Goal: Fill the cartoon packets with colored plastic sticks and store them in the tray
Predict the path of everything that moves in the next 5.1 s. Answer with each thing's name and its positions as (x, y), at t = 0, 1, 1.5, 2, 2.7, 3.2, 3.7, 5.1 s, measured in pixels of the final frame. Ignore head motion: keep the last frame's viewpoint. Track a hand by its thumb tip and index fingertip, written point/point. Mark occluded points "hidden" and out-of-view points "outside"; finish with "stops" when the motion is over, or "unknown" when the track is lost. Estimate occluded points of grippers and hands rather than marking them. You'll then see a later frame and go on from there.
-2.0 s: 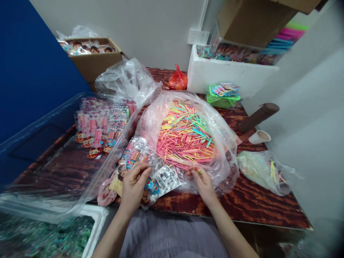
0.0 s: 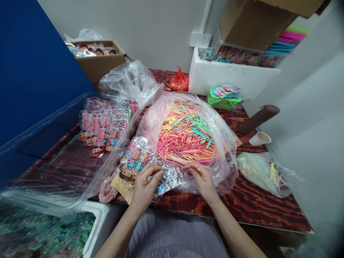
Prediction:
stack of filled cartoon packets: (135, 159) (135, 159) (135, 159) (135, 159) (135, 159) (135, 159) (135, 159) (142, 156)
clear cartoon packet: (161, 180) (158, 178) (158, 177) (159, 177) (149, 176) (144, 178) (136, 169) hidden
bunch of colored plastic sticks: (195, 168) (183, 170) (174, 150) (179, 156) (155, 162) (147, 170) hidden hidden
left hand: (162, 171)/(163, 173) (159, 168)/(161, 171) (161, 167)/(163, 169) (161, 169)/(163, 170) (154, 169)/(154, 165) (149, 168)/(150, 167) (137, 163)/(140, 163) (142, 147)/(134, 145)
right hand: (190, 168)/(185, 169) (178, 169)/(172, 169) (177, 141)/(174, 143) (178, 149)/(177, 150) (158, 165)/(158, 154) (152, 169)/(148, 170) (145, 164)/(140, 156) (138, 159)/(145, 154)

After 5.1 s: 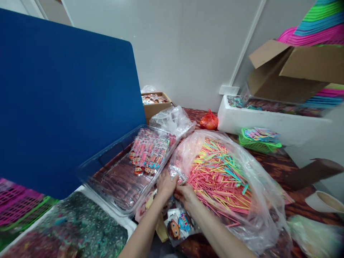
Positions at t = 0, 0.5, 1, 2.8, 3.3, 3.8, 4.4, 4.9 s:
left hand: (176, 175)/(168, 171) (178, 184)/(174, 174) (174, 200)/(170, 175) (175, 190)/(170, 175) (176, 190)/(169, 173) (174, 191)/(168, 173) (176, 192)/(171, 176) (176, 195)/(174, 176)
right hand: (173, 186)/(178, 183) (174, 192)/(178, 186) (172, 197)/(174, 189) (171, 192)/(174, 165) (178, 183)/(172, 182) (196, 176)/(199, 178) (180, 183)/(181, 177) (174, 190)/(174, 177)

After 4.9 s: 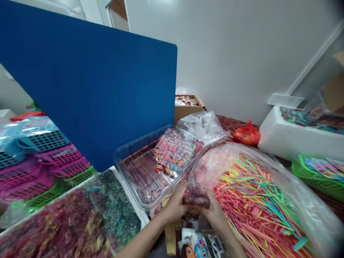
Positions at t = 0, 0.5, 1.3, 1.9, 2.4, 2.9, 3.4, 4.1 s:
stack of filled cartoon packets: (196, 199) (201, 193) (135, 141) (156, 144) (152, 143) (158, 142) (161, 142) (161, 141)
left hand: (196, 208)/(196, 186) (204, 210)/(204, 180) (146, 152)/(149, 147) (159, 148)/(162, 144) (152, 150)/(155, 144) (162, 148)/(162, 143) (161, 144)/(161, 136) (162, 152)/(160, 144)
right hand: (194, 202)/(196, 187) (203, 201)/(201, 188) (165, 160)/(163, 160) (168, 159)/(168, 157) (163, 161)/(160, 158) (170, 154)/(167, 152) (170, 156)/(169, 154) (172, 150)/(171, 149)

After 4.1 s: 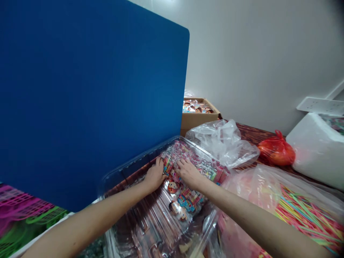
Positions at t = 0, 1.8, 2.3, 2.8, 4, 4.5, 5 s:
stack of filled cartoon packets: (166, 166) (162, 177) stops

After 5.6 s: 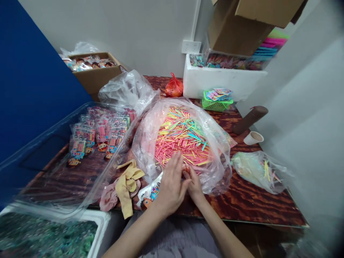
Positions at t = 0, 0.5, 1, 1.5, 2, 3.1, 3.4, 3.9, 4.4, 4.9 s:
bunch of colored plastic sticks: (185, 169) (184, 174) (184, 174) (185, 174) (185, 175) (190, 167) (193, 162) (185, 171) (184, 170) (179, 170)
clear cartoon packet: hidden (165, 185) (160, 187) (155, 183) (150, 181) (154, 184) (152, 183) stops
left hand: (187, 179)/(183, 158) (169, 182)/(171, 170) (159, 180)/(157, 183) (154, 175)/(155, 176) (149, 171)/(151, 170) (153, 175)/(156, 176) (152, 174)/(154, 175) (152, 175)/(154, 175) (152, 175)/(154, 175) (155, 174)/(155, 174)
right hand: (185, 171)/(181, 171) (182, 174)/(179, 176) (183, 175)/(178, 175) (183, 176)/(179, 176) (182, 175)/(178, 176) (192, 172)/(189, 172) (188, 163)/(189, 165) (180, 171)/(178, 173) (180, 169)/(176, 170) (176, 169)/(171, 170)

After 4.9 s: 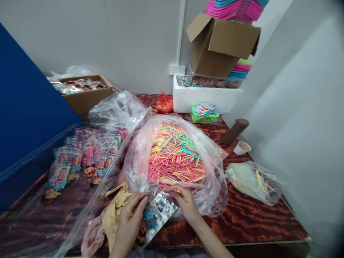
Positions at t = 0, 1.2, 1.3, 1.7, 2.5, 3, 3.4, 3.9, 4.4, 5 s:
bunch of colored plastic sticks: (175, 191) (176, 192) (175, 193) (174, 192) (155, 176) (148, 189) (138, 201) hidden hidden hidden
clear cartoon packet: (147, 209) (151, 209) (151, 210) (149, 213) (144, 211) (142, 214) (137, 213) (134, 184) (137, 187) (138, 188)
left hand: (149, 198)/(150, 198) (151, 198)/(153, 196) (150, 198)/(152, 197) (149, 198)/(151, 199) (144, 199)/(147, 198) (142, 199)/(144, 196) (137, 200)/(139, 197) (138, 173)/(136, 174) (138, 176)/(139, 175) (135, 177)/(137, 175)
right hand: (172, 190)/(167, 191) (171, 193)/(166, 193) (171, 193)/(166, 193) (169, 190)/(166, 192) (152, 172)/(150, 173) (152, 180)/(148, 179) (143, 193)/(137, 197) (173, 180)/(169, 180) (169, 176)/(166, 177) (154, 171)/(152, 169)

